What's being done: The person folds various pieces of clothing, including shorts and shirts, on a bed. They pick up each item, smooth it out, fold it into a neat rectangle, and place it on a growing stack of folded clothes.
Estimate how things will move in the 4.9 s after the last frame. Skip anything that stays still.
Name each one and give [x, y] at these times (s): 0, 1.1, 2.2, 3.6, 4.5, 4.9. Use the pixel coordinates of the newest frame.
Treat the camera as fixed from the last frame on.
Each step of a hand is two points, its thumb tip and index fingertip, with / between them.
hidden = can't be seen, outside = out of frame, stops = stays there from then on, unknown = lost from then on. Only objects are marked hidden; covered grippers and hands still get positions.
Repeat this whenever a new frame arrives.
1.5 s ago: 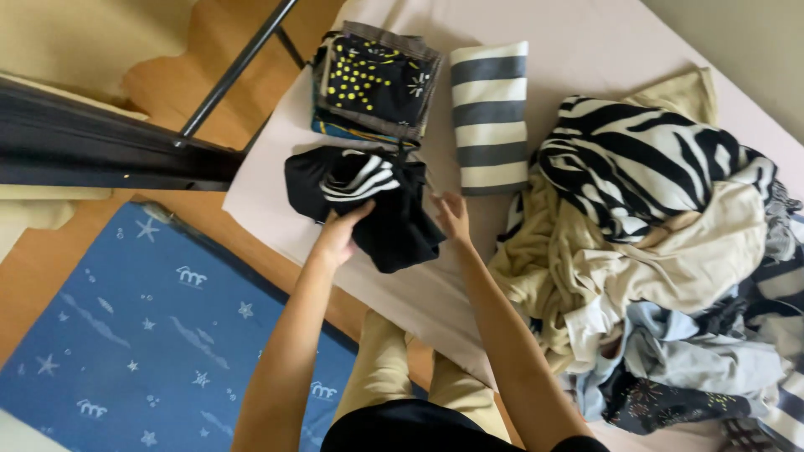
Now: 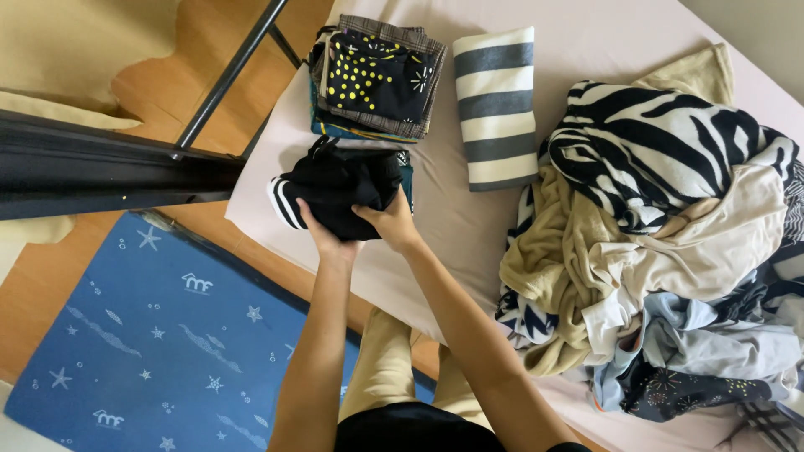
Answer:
black shorts with white stripes: [337, 191] [277, 212] [314, 170] [372, 195] [360, 198] [360, 198]
folded teal garment: [406, 178] [366, 183] [381, 193] [386, 89] stops
left hand: [298, 200]/[335, 184] [254, 216]/[254, 201] [350, 188]/[305, 173] [383, 209]/[367, 169] [563, 257]/[574, 230] [617, 335]/[631, 290]
right hand: [355, 207]/[371, 171] [378, 192]/[384, 192] [413, 197]/[407, 189] [382, 205]/[391, 172] [624, 285]/[627, 274] [663, 335]/[695, 329]

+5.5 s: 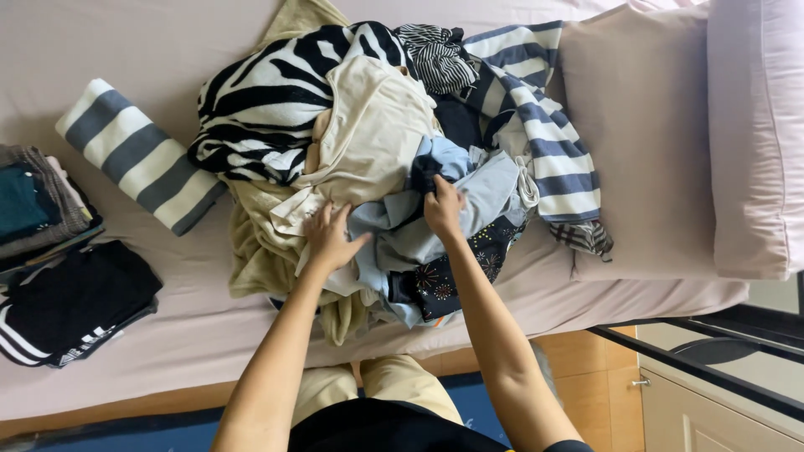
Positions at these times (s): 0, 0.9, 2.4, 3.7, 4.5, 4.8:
plain black shorts: [427, 173] [320, 190] [273, 96] [209, 304] [186, 331] [206, 312]
left hand: [370, 240]/[349, 202] [326, 220]/[294, 192] [126, 157]/[106, 129] [128, 408]/[114, 390] [92, 424]/[81, 425] [141, 386]/[137, 389]
right hand: [429, 195]/[434, 177] [372, 143]/[354, 147] [432, 118]/[458, 70] [303, 205]/[273, 184] [276, 210]/[259, 199] [299, 208]/[281, 193]

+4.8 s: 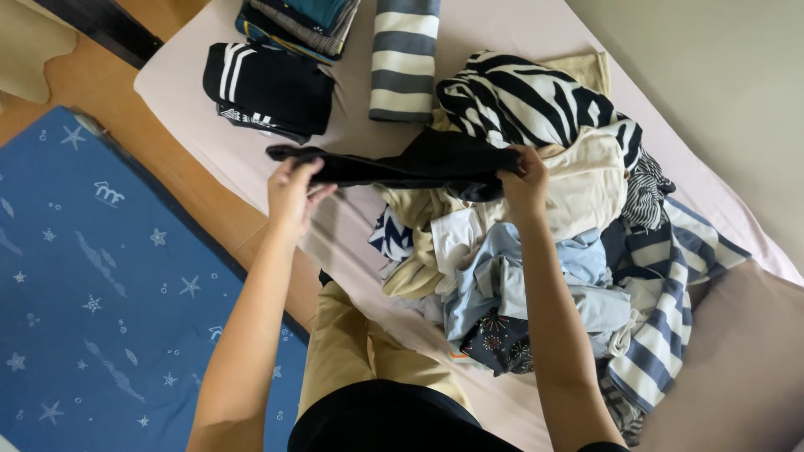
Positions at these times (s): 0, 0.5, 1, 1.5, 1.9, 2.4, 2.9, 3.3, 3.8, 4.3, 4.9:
plain black shorts: [408, 166] [382, 161] [372, 149] [393, 172] [406, 207] [430, 53] [435, 196] [425, 183] [410, 199] [434, 119] [441, 205]
left hand: [312, 163]/[306, 161] [296, 132]/[287, 117] [344, 117]/[351, 94] [309, 95]/[323, 115] [369, 235]/[367, 187] [330, 17]/outside [395, 240]/[375, 236] [379, 186]/[379, 200] [350, 203]/[348, 219] [362, 112]/[352, 91] [394, 218]/[391, 216]
right hand: [502, 173]/[507, 153] [498, 125]/[504, 93] [389, 133]/[398, 120] [428, 155]/[454, 125] [445, 199]/[453, 201] [517, 66]/[524, 53] [476, 224]/[485, 224] [476, 191]/[468, 193] [440, 214]/[442, 209] [501, 114]/[495, 115] [485, 234]/[475, 231]

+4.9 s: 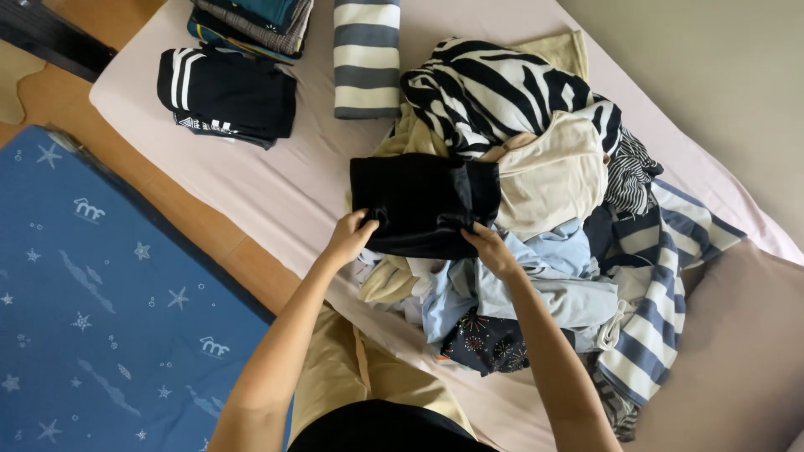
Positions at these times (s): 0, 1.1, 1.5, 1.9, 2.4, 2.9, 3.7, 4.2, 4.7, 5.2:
plain black shorts: [423, 205] [425, 197] [420, 191] [413, 189] [431, 199] [460, 199] [444, 141] [260, 99] [236, 77] [253, 88]
left hand: [375, 223]/[374, 221] [360, 201]/[357, 226] [363, 200]/[360, 208] [357, 201]/[347, 206] [387, 211]/[384, 208] [431, 206]/[415, 192] [435, 161]/[434, 156] [232, 110]/[225, 93] [249, 97]/[244, 79] [254, 88]/[259, 82]
right hand: [471, 230]/[460, 228] [463, 204]/[479, 174] [457, 210]/[464, 194] [378, 226]/[395, 168] [412, 179]/[406, 168] [477, 192]/[479, 200] [482, 176]/[487, 181] [324, 124]/[330, 126] [262, 122]/[267, 86] [266, 127]/[286, 99]

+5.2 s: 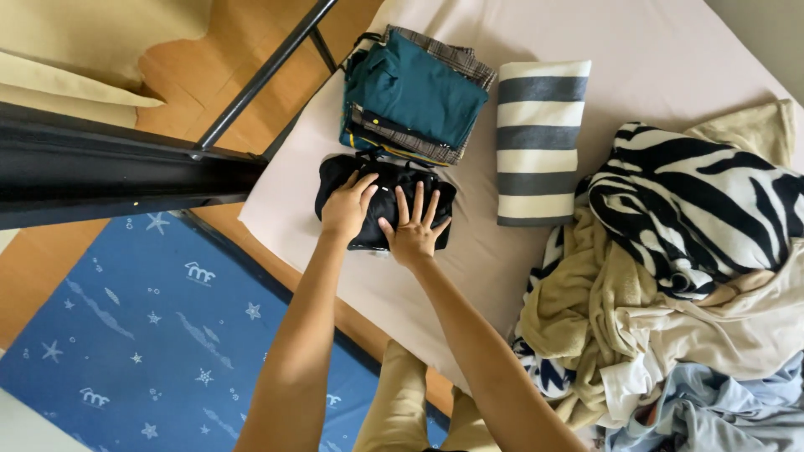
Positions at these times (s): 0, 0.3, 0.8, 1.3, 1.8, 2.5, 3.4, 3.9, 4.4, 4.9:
plain black shorts: [386, 201] [382, 207] [393, 230] stops
light blue shirt: [716, 387] [716, 387] [716, 387] [716, 387] [702, 379] outside outside stops
grey elastic-waist pants: [741, 431] [741, 431] [741, 431] [741, 431] [741, 431] [671, 395] [648, 355] [709, 339] [675, 316] [788, 323]
left hand: [374, 186]/[376, 175] [372, 188]/[370, 174] [408, 210]/[400, 179] [572, 287]/[581, 268] [614, 391]/[646, 348] [681, 269]/[667, 260] [628, 324]/[624, 310] [643, 295]/[637, 276] [603, 304]/[587, 280] [718, 287]/[718, 298]
right hand: [378, 220]/[399, 187] [378, 223]/[395, 186] [485, 236]/[489, 219] [614, 318]/[616, 306] [616, 352]/[625, 348] [662, 384]/[697, 392] [657, 372]/[637, 352] [708, 358]/[691, 335] [610, 358]/[652, 357] [720, 356]/[706, 335]

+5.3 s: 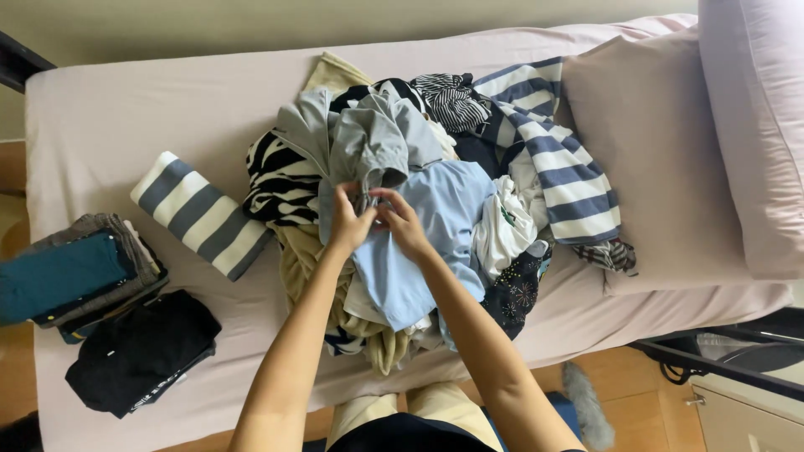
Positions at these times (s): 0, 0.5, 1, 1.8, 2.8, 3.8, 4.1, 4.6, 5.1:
grey elastic-waist pants: [371, 141] [378, 149] [383, 176] [388, 146] [381, 142] [416, 129] [425, 131] [383, 148] [364, 173]
left hand: [376, 210]/[359, 188] [350, 199]/[357, 190] [334, 239]/[335, 220] [307, 211]/[313, 208] [322, 136]/[321, 129] [392, 154]/[391, 142] [419, 195]/[414, 189] [396, 189]/[390, 169] [340, 234]/[329, 252]
right hand: [377, 210]/[367, 192] [405, 201]/[430, 171] [450, 228]/[448, 218] [478, 189]/[472, 183] [431, 185]/[440, 171] [496, 112]/[487, 85] [517, 129]/[516, 102] [402, 213]/[394, 195] [404, 123]/[401, 103]

